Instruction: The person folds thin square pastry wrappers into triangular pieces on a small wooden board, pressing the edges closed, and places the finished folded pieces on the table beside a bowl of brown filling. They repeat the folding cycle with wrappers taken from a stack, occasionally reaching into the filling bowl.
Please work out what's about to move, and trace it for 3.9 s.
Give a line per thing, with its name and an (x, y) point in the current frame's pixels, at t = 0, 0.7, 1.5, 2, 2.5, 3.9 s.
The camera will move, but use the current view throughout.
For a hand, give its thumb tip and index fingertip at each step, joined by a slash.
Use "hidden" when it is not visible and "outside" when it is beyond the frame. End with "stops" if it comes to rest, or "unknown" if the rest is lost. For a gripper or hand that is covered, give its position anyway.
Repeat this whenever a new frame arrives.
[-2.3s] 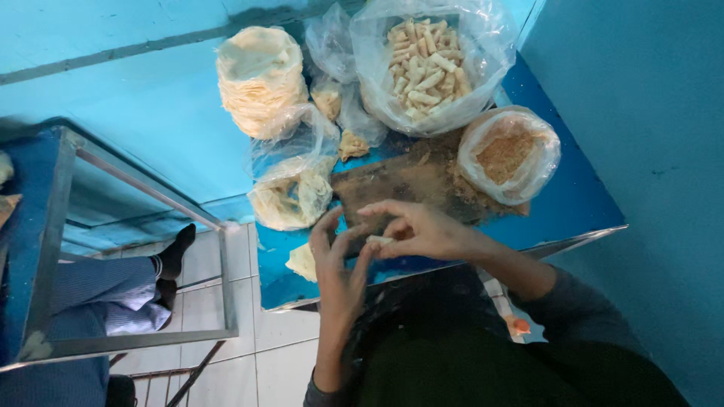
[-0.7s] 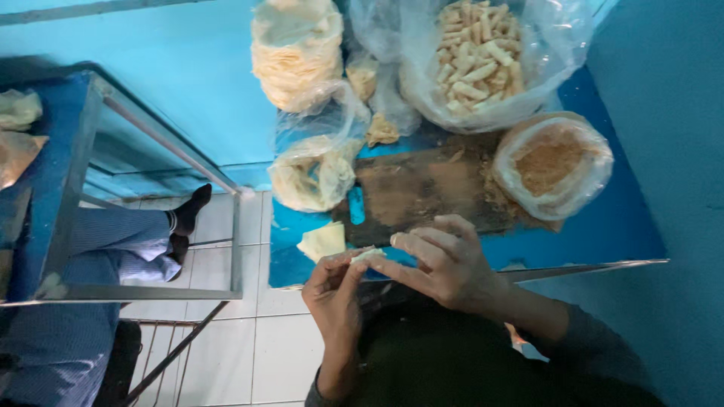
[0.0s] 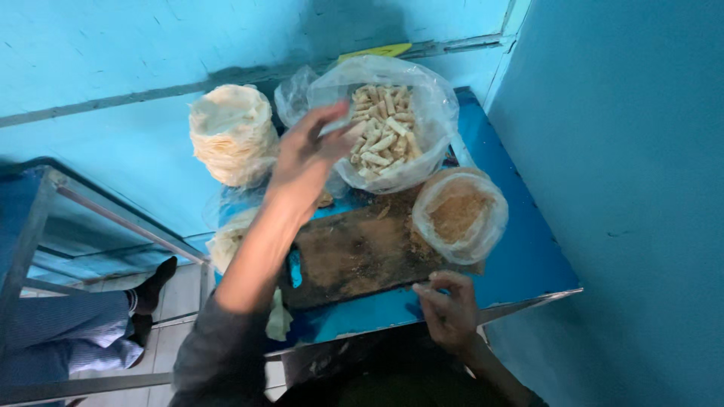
small bunch of cut wrappers: (278, 318) (278, 318) (268, 313) (341, 262) (281, 333) (361, 216)
left hand: (353, 137)/(347, 105) (233, 334)/(219, 325) (267, 331)/(252, 313) (264, 332)/(251, 313) (263, 315)/(248, 308) (266, 321)/(254, 310)
right hand: (425, 296)/(419, 286) (360, 303)/(353, 287) (272, 315)/(271, 299) (341, 270)/(334, 244) (294, 333)/(283, 313) (365, 227)/(361, 209)

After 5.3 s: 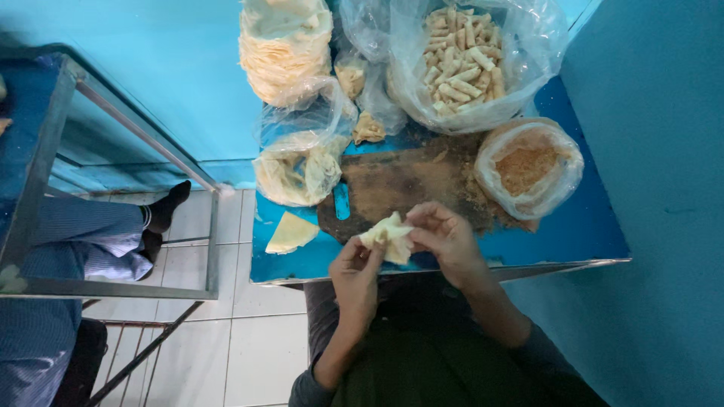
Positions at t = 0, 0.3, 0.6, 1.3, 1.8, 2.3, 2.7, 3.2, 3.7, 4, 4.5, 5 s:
small bunch of cut wrappers: (387, 240) (342, 246) (321, 250) (362, 250) (296, 230) (291, 233) stops
thin triangular pastry wrapper: hidden (424, 208) (376, 191) (375, 190) (375, 190) (375, 190) (376, 196) (377, 202) (380, 188) (381, 188) (383, 189) hidden
thin triangular pastry wrapper: hidden hidden hidden (388, 227) (377, 204) (381, 208) (392, 218) (393, 212) (390, 207) (388, 207) (391, 206) (392, 213)
left hand: (381, 243)/(382, 235) (331, 250)/(330, 240) (308, 257)/(306, 248) (341, 252)/(347, 246) (287, 230)/(281, 213) (369, 228)/(356, 213) (402, 232)/(379, 205) stops
right hand: (414, 232)/(412, 215) (440, 198)/(439, 183) (385, 220)/(375, 201) (396, 224)/(395, 211) (386, 219)/(382, 210) (387, 191)/(372, 174) (323, 181)/(312, 176) (312, 185)/(319, 185) (379, 173)/(362, 177) (404, 209)/(375, 192) (406, 172)/(380, 151) (365, 178)/(339, 159)

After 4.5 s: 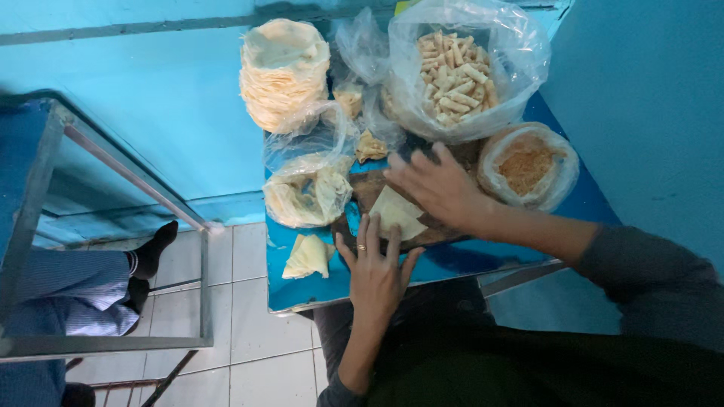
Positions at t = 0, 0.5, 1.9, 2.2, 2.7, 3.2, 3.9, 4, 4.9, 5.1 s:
left hand: (418, 250)/(394, 228) (418, 249)/(393, 224) (376, 239)/(366, 229) (375, 240)/(368, 233) (378, 239)/(372, 235) (384, 235)/(379, 233) (394, 231)/(388, 217) (393, 233)/(390, 219) (393, 237)/(389, 228) (392, 240)/(392, 226)
right hand: (411, 187)/(385, 169) (370, 198)/(344, 181) (512, 183)/(513, 146) (483, 186)/(510, 154) (405, 242)/(393, 214) (421, 234)/(423, 201) (415, 226)/(426, 192) (411, 226)/(422, 193) (403, 226)/(409, 212) (403, 225)/(407, 213)

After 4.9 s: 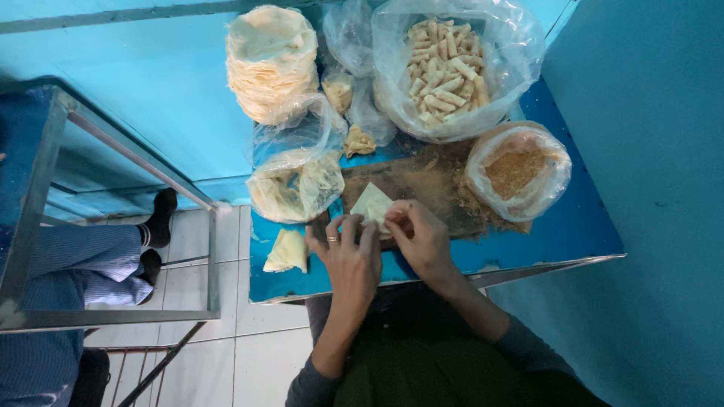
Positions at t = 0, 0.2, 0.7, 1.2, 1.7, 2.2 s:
thin triangular pastry wrapper: (379, 220) (377, 219) (380, 223) (377, 213) (368, 210) (368, 212)
left hand: (374, 234)/(371, 225) (373, 237)/(373, 223) (363, 246)/(364, 226) (364, 226)/(364, 220) (368, 221)/(360, 219) (363, 228)/(361, 222)
right hand: (386, 223)/(393, 209) (387, 222)/(391, 210) (390, 241)/(387, 223) (381, 223)/(384, 204) (375, 217)/(374, 199) (384, 230)/(382, 215)

